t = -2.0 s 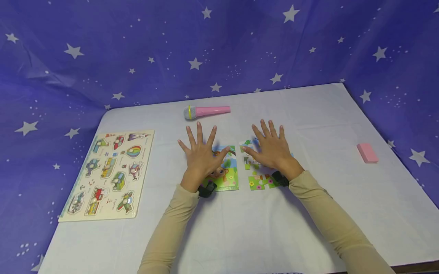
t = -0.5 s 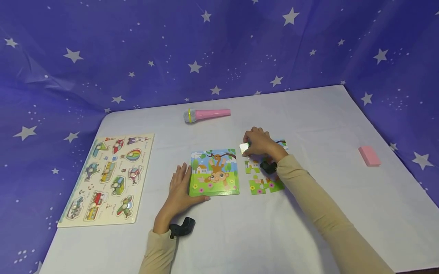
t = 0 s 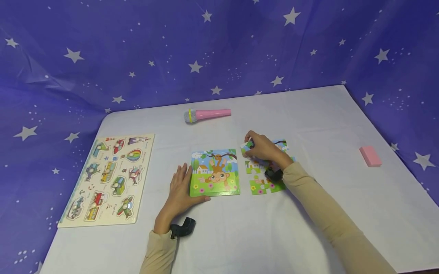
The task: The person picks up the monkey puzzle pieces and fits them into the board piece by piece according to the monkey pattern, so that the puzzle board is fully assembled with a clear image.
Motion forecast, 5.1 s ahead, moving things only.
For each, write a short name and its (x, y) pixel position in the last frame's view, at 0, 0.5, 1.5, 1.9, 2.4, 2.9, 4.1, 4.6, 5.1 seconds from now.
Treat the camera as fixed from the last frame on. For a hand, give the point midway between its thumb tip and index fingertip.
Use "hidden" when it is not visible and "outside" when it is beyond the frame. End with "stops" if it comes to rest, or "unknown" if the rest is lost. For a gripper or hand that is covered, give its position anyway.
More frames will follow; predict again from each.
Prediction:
corner puzzle piece with sky and cloud: (247, 148) (246, 150) (206, 157) (200, 158) stops
right hand: (243, 148) (240, 151) (202, 160) (194, 162) (195, 163) (194, 175) (236, 145) (265, 137) (263, 145)

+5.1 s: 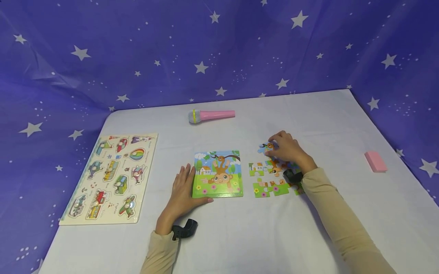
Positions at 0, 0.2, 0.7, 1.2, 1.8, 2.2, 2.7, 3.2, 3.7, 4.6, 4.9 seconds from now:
puzzle piece with monkey legs and branch: (268, 148) (268, 147) (267, 149) (264, 150) (261, 153) (240, 159) (214, 160) (214, 159) stops
right hand: (267, 147) (268, 146) (270, 147) (263, 147) (260, 151) (239, 156) (213, 156) (215, 157) (212, 162) (204, 176) (212, 168)

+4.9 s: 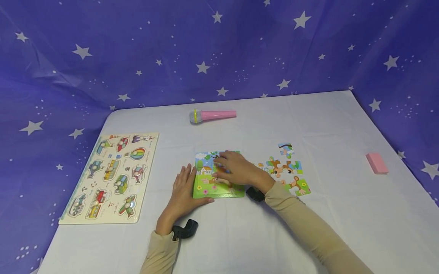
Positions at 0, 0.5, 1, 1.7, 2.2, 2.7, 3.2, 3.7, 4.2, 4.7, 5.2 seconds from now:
corner puzzle piece with brown branch: (285, 148) (285, 148) (285, 148) (287, 148) (286, 149) (284, 151) (258, 153) (231, 156) stops
right hand: (213, 168) (268, 143) (287, 146) (286, 147) (281, 150) (279, 150) (251, 154) (225, 158) (225, 159) (226, 160) (226, 173)

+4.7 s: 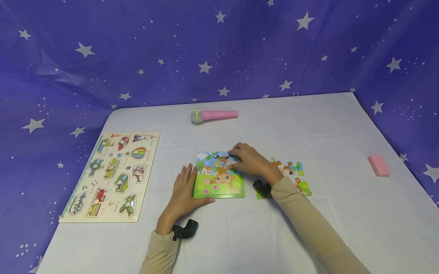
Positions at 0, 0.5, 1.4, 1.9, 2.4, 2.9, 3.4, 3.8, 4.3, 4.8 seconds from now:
puzzle piece with house and tree: (260, 170) (260, 170) (260, 170) (260, 170) (260, 170) (260, 170) (260, 170) (259, 170) (258, 171) (246, 168)
right hand: (227, 160) (227, 174) (229, 175) (245, 168) (261, 169) (261, 172) (261, 171) (257, 170) (254, 173) (242, 170)

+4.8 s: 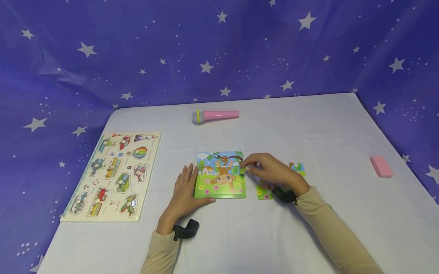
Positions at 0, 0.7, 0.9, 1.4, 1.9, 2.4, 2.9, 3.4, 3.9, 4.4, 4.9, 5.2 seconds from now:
puzzle piece with house and tree: (247, 168) (208, 169) (206, 168) (207, 170) stops
right hand: (243, 170) (204, 170) (202, 167) (204, 171) (208, 186) (204, 190) (203, 189) (205, 189) (211, 182) (258, 160) (275, 162) (275, 168)

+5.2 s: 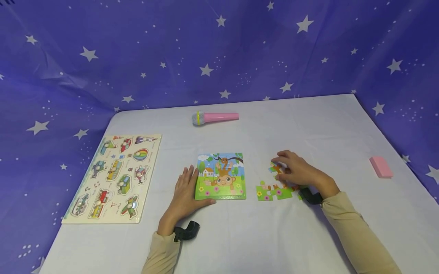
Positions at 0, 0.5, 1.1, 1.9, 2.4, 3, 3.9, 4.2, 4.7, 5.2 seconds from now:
puzzle piece with monkey face: (279, 171) (279, 171) (277, 169) (279, 169) (279, 170) (262, 166) (222, 169) (221, 171) stops
right hand: (274, 169) (274, 172) (274, 170) (272, 173) (271, 172) (251, 163) (215, 170) (217, 173) (219, 171) (216, 189)

